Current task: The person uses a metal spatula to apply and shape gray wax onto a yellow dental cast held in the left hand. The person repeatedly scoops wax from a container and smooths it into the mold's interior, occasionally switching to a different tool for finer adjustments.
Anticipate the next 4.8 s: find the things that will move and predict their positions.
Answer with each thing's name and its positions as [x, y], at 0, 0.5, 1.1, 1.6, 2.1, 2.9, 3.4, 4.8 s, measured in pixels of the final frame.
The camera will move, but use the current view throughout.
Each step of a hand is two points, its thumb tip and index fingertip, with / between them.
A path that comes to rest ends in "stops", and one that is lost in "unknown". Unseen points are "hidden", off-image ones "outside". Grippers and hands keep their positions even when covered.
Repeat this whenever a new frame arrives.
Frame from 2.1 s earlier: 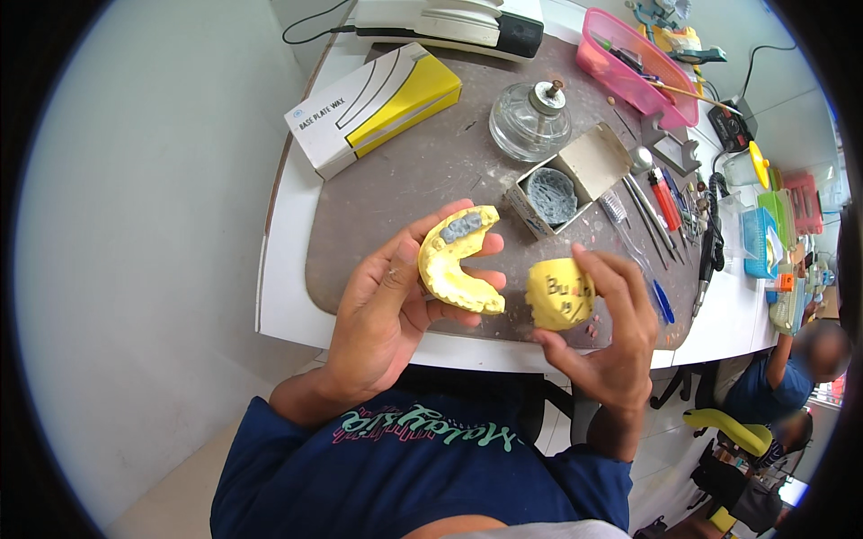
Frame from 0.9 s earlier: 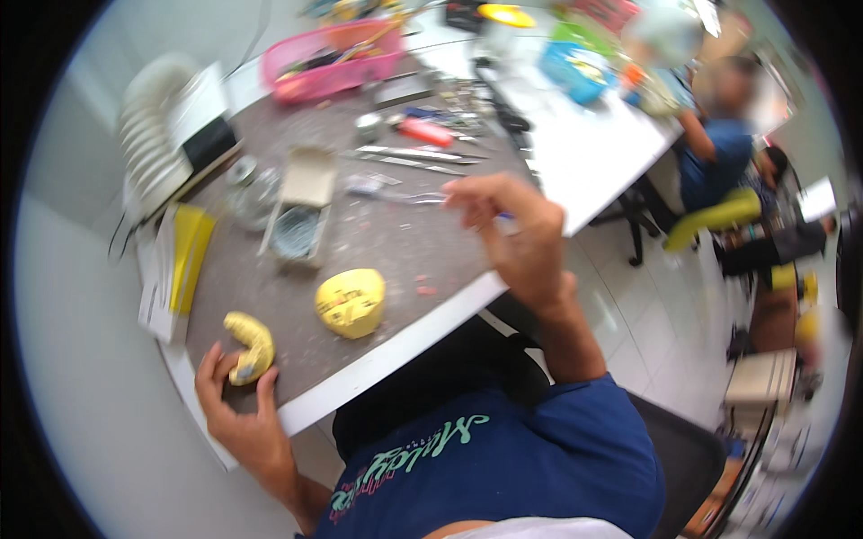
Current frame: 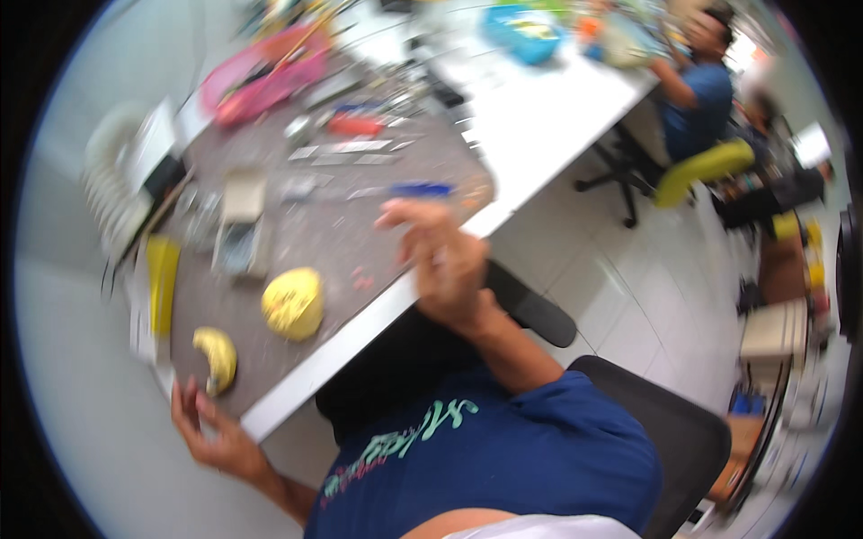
yellow dental cast with gray wax: [218, 358] [218, 358] [220, 366] [247, 311] [241, 293] [237, 286] [233, 292] [248, 366]
thin double-ended metal wax spatula: [348, 160] [348, 160] [317, 126] [208, 130] [211, 140] [214, 137] [214, 141] [298, 353]
open cardboard box of gray carving wax: [240, 243] [240, 243] [240, 243] [258, 235] [273, 222] stops
left hand: [195, 400]/[173, 384] [245, 411]/[173, 354] [230, 400]/[199, 326] [256, 352]/[229, 259] [258, 336]/[217, 271] [254, 335]/[212, 255] [250, 333]/[214, 268] [299, 373]/[221, 349]
right hand: [408, 227]/[390, 212] [389, 137]/[381, 131] [361, 138]/[348, 131] [188, 163]/[194, 154] [190, 167]/[197, 158] [201, 158]/[206, 147] [202, 160]/[206, 149] [309, 378]/[292, 350]

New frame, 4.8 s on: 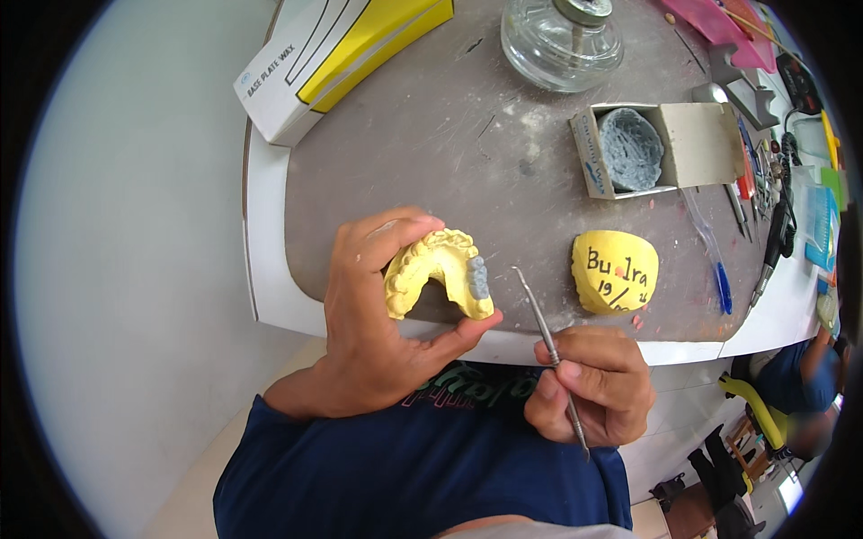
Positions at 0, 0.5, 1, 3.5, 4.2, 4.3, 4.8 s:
thin double-ended metal wax spatula: [553, 356] [534, 354] [533, 359] [529, 356] stops
right hand: [521, 370]/[562, 362] [507, 353]/[547, 357] [499, 358]/[539, 372] [511, 356]/[549, 357] [508, 354]/[545, 360] stops

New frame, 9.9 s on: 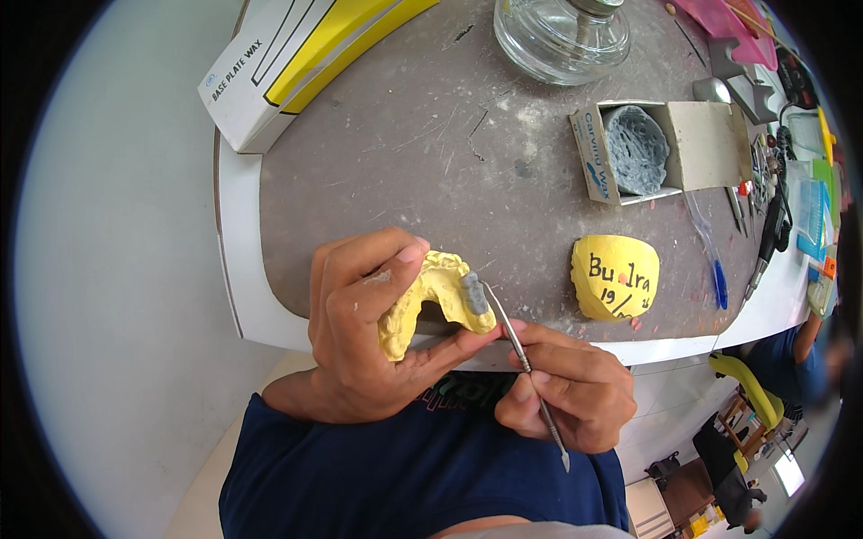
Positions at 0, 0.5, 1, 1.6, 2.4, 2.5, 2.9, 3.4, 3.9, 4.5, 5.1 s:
yellow dental cast with gray wax: [438, 291] [435, 289] [430, 286] [432, 287] [429, 281] [424, 280] [420, 306] [499, 333] [550, 301] [588, 280] [583, 294]
thin double-ended metal wax spatula: [529, 371] [536, 368] [531, 369] [522, 370] [637, 383] [702, 372] [747, 321] [700, 321] [634, 289] [656, 292] [673, 309]
left hand: [488, 328]/[420, 247] [484, 327]/[416, 247] [478, 328]/[410, 250] [472, 329]/[415, 251] [477, 325]/[406, 238] [472, 321]/[400, 236] [399, 384]/[399, 196] [418, 417]/[514, 196] [468, 287]/[556, 182] [553, 321]/[550, 165] [529, 307]/[550, 165]
right hand: [507, 367]/[545, 374] [507, 365]/[549, 373] [502, 370]/[545, 374] [494, 368]/[535, 374] [592, 391]/[640, 400] [673, 386]/[706, 377] [745, 326]/[755, 312] [651, 371]/[692, 313] [548, 339]/[629, 297] [564, 311]/[646, 308] [564, 353]/[652, 327]

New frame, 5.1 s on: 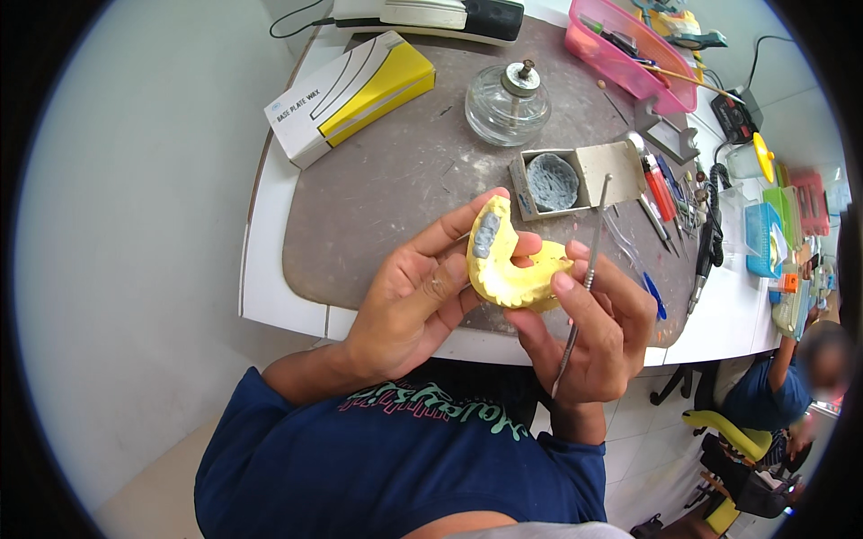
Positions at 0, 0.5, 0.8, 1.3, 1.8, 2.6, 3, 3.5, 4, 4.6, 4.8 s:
yellow dental cast with gray wax: [510, 263] [509, 272] [475, 254] [453, 237] [502, 182] [492, 198] [487, 202] [492, 214] [489, 229] [491, 241] [498, 245]
yellow dental cast with handwriting: [544, 282] [544, 282] [544, 282] [544, 282] [544, 282] [544, 282] [544, 282] [546, 274] [584, 252] stops
thin double-ended metal wax spatula: [588, 283] [582, 284] [589, 287] [650, 247] [676, 150] [628, 196] stops
silver-handled craft knife: hidden hidden hidden [655, 217] [655, 217] [662, 226] [702, 269] [599, 272] [605, 291] [617, 316] [628, 329]
left hand: [468, 254]/[491, 194] [471, 286]/[490, 200] [468, 288]/[466, 211] [463, 281]/[443, 210] [509, 197]/[495, 149] [474, 182]/[510, 163] [476, 185]/[518, 173] [504, 260]/[522, 179] [502, 273]/[527, 199] [503, 287]/[528, 213] [504, 292]/[532, 216]
right hand: [503, 316]/[559, 275] [505, 318]/[551, 277] [553, 295]/[583, 272] [628, 255]/[654, 237] [664, 168]/[667, 148] [665, 220]/[667, 208] [714, 257]/[716, 241] [532, 303]/[578, 287] [616, 413]/[616, 281] [630, 406]/[635, 313] [603, 392]/[638, 293]

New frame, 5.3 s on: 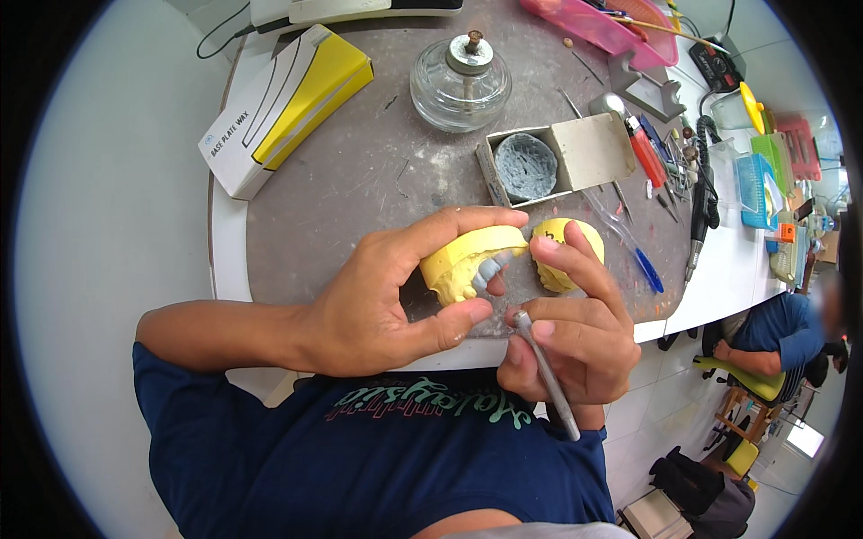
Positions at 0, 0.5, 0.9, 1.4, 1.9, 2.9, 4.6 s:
yellow dental cast with gray wax: [467, 260] [465, 258] [465, 258] [465, 263] [465, 263] [478, 299] [459, 274]
silver-handled craft knife: [541, 364] [537, 358] [536, 356] [549, 361] [545, 358] [600, 346] [547, 367]
left hand: [477, 315]/[507, 217] [477, 314]/[507, 217] [478, 314]/[506, 217] [476, 318]/[508, 216] [479, 316]/[507, 215] [467, 341]/[539, 287] [477, 323]/[501, 217]
right hand: [498, 326]/[535, 319] [497, 325]/[527, 323] [495, 326]/[523, 321] [501, 329]/[536, 323] [501, 327]/[533, 321] [565, 317]/[583, 295] [498, 336]/[526, 329]

